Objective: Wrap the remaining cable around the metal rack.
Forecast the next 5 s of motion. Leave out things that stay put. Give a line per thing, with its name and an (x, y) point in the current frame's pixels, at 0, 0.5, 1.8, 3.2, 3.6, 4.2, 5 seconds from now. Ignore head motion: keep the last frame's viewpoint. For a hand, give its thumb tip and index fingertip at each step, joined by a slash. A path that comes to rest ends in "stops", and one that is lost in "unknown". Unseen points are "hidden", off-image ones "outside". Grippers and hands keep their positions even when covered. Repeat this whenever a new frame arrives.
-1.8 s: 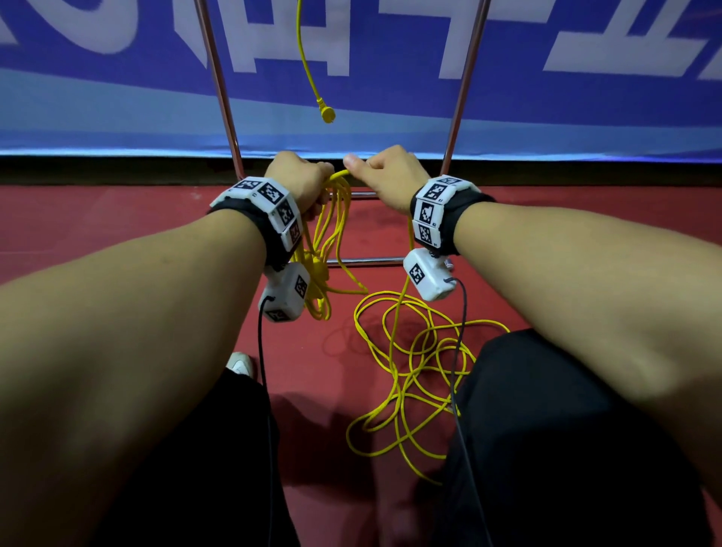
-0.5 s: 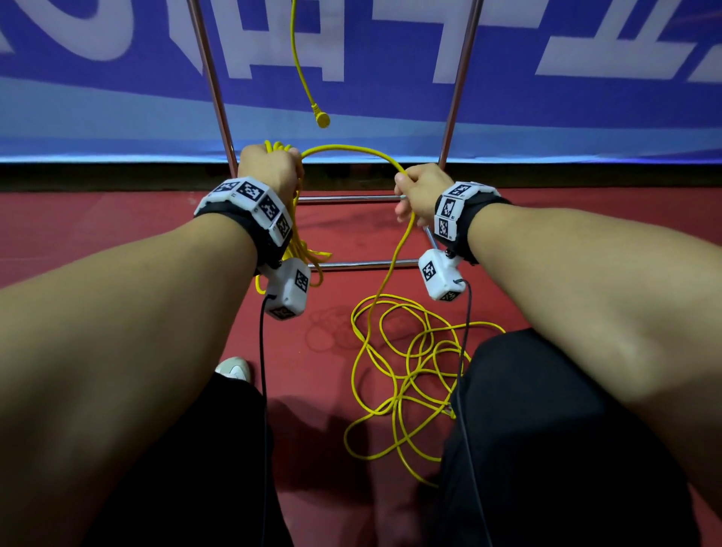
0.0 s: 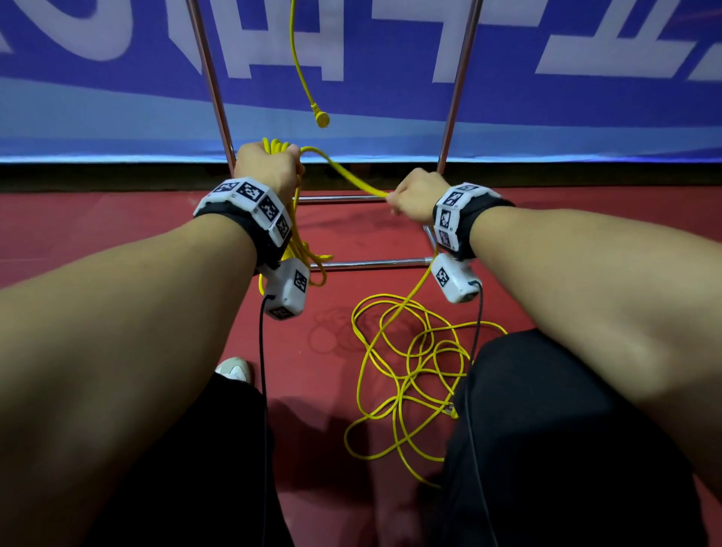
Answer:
long yellow extension cable: (300, 242) (316, 233) (328, 236) (331, 238) (323, 238) (326, 239) (331, 236)
left hand: (296, 151)/(300, 168) (328, 168)/(321, 181) (327, 156)/(329, 192) (334, 142)/(324, 197) (324, 152)/(318, 194) (326, 148)/(317, 194) (325, 145)/(321, 190)
right hand: (393, 198)/(396, 209) (334, 179)/(338, 163) (328, 174)/(344, 182) (338, 173)/(362, 212) (346, 172)/(379, 195) (326, 182)/(351, 215) (332, 159)/(366, 186)

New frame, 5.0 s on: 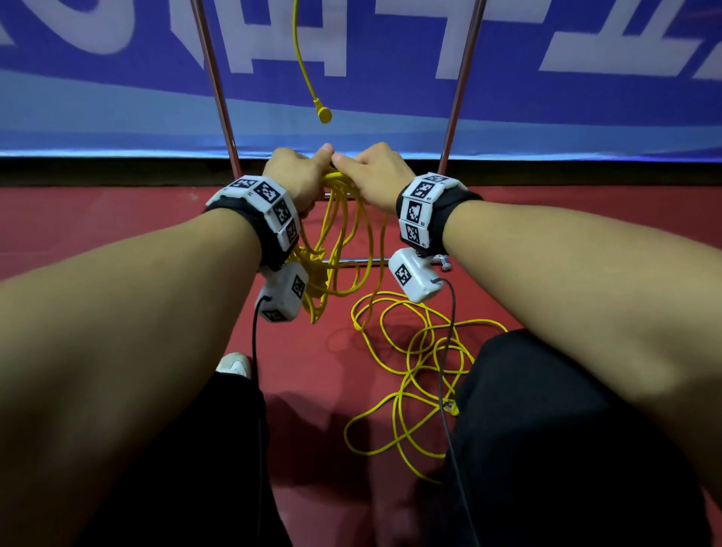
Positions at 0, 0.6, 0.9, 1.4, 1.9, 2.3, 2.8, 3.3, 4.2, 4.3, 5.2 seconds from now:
long yellow extension cable: (333, 231) (332, 251) (338, 316) (345, 366) (337, 404) (333, 398) (332, 405) (335, 406) (339, 420) (335, 414) (314, 375)
left hand: (328, 140)/(323, 185) (320, 177)/(323, 209) (331, 261)/(331, 281) (338, 313)/(332, 338) (333, 347)/(328, 374) (329, 351)/(331, 375) (337, 351)/(330, 377) (336, 363)/(328, 397) (358, 396)/(329, 416) (350, 375)/(324, 400) (322, 325)/(311, 325)
right hand: (334, 155)/(369, 182) (334, 194)/(348, 221) (336, 266)/(358, 291) (364, 325)/(374, 357) (342, 350)/(363, 382) (361, 348)/(377, 376) (348, 347)/(366, 372) (373, 363)/(384, 386) (360, 373)/(375, 388) (365, 389)/(377, 392) (345, 363)/(351, 367)

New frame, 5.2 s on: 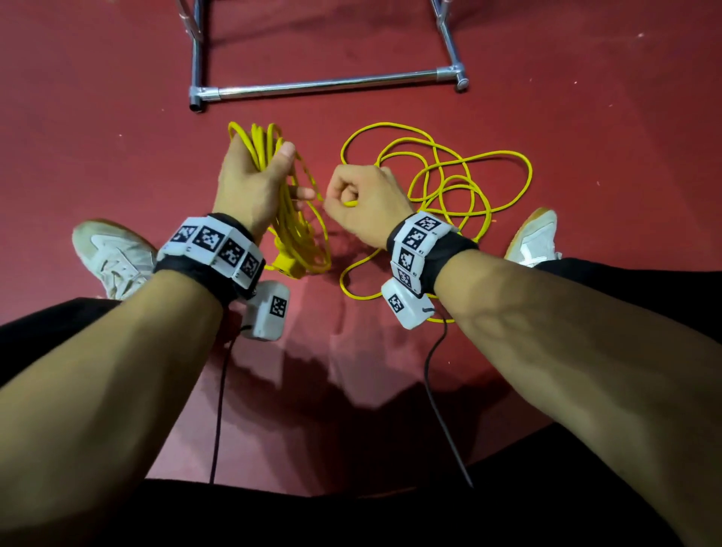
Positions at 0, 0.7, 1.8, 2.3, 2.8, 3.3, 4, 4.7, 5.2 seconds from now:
long yellow extension cable: (291, 214) (310, 242) (312, 238) (320, 248) (316, 243) (319, 249) (318, 240) (315, 233) (311, 242)
left hand: (292, 146)/(277, 148) (287, 153)/(291, 191) (298, 165)/(298, 191) (315, 171)/(317, 207) (317, 174)/(315, 203) (320, 185)/(310, 206) (314, 180)/(311, 206) (305, 170)/(299, 196) (312, 186)/(310, 208)
right hand: (329, 199)/(338, 204) (296, 192)/(313, 183) (354, 193)/(366, 224) (323, 184)/(338, 197) (363, 176)/(392, 210) (316, 185)/(350, 214) (360, 183)/(390, 214) (352, 193)/(365, 226) (340, 188)/(364, 207)

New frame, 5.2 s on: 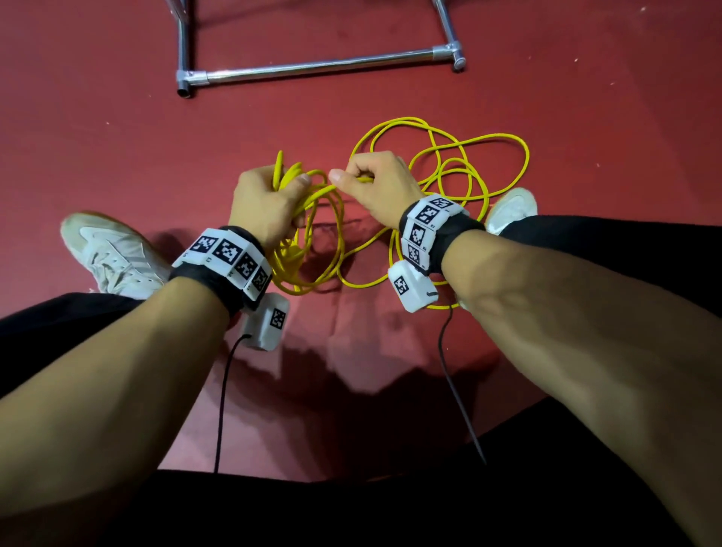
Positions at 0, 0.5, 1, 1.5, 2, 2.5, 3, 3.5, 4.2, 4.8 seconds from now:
long yellow extension cable: (305, 229) (301, 202) (305, 223) (296, 184) (302, 216) (260, 189) (248, 192) (283, 215) (276, 213) (292, 224)
left hand: (304, 171)/(303, 193) (281, 134)/(280, 157) (302, 145)/(303, 175) (276, 99)/(281, 128) (299, 143)/(298, 173) (226, 99)/(232, 124) (239, 121)/(238, 133) (256, 141)/(266, 160) (257, 150)/(263, 164) (273, 144)/(283, 173)
right hand: (333, 172)/(359, 192) (362, 161)/(369, 199) (315, 138)/(351, 163) (355, 125)/(360, 163) (330, 140)/(351, 174) (358, 183)/(370, 212) (296, 170)/(314, 175) (267, 155)/(275, 144) (337, 149)/(354, 178) (281, 164)/(301, 172)

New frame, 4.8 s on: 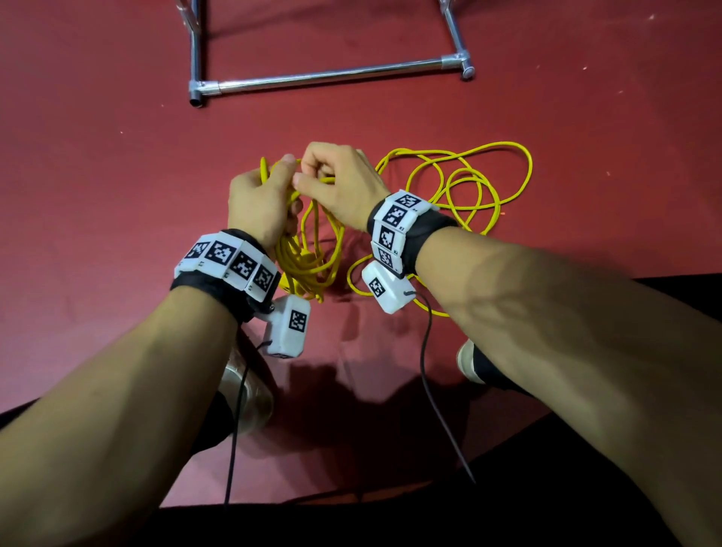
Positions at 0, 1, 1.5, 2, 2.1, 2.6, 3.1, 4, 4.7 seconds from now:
long yellow extension cable: (307, 235) (305, 233) (299, 234) (311, 244) (309, 244) (297, 225) (310, 229) (303, 232) (243, 196)
left hand: (290, 156)/(299, 184) (293, 162)/(288, 187) (294, 179)/(300, 196) (306, 173)/(308, 200) (304, 165)/(303, 201) (300, 170)/(290, 183) (307, 159)/(293, 182) (303, 159)/(303, 184) (206, 102)/(205, 135)
right hand: (297, 176)/(316, 183) (299, 168)/(329, 189) (335, 176)/(365, 195) (310, 192)/(333, 192) (308, 190)/(329, 191) (357, 150)/(387, 179) (309, 150)/(350, 178) (342, 114)/(376, 139) (371, 182)/(385, 215)

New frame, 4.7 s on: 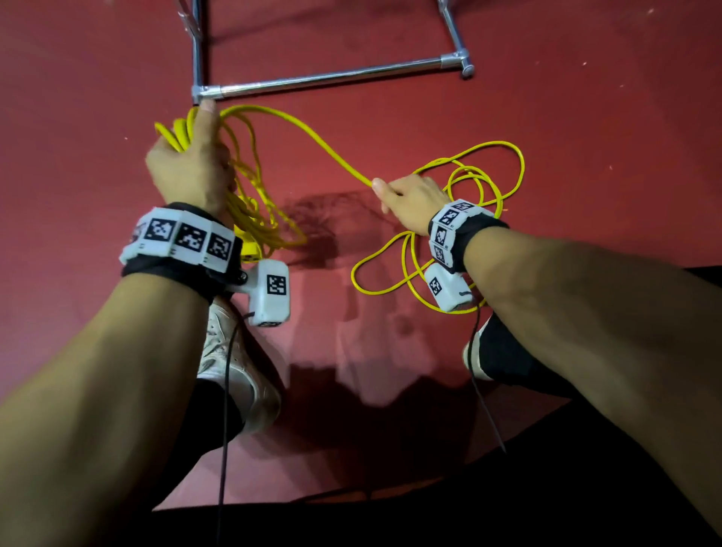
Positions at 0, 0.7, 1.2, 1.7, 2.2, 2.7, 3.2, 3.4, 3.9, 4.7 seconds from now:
long yellow extension cable: (248, 197) (307, 233) (286, 216) (308, 235) (311, 239) (292, 225) (309, 234) (312, 235) (314, 241) (317, 243)
left hand: (211, 105)/(211, 138) (279, 154)/(290, 179) (258, 145)/(257, 171) (295, 183)/(297, 195) (300, 163)/(305, 190) (278, 161)/(278, 176) (299, 173)/(302, 195) (300, 181)/(306, 198) (297, 173)/(299, 197) (306, 176)/(314, 198)
right hand: (374, 181)/(388, 214) (283, 175)/(300, 169) (337, 170)/(350, 202) (352, 169)/(381, 189) (305, 172)/(339, 180) (359, 165)/(376, 199) (334, 150)/(359, 169) (329, 142)/(361, 162) (302, 164)/(337, 191) (319, 175)/(343, 183)

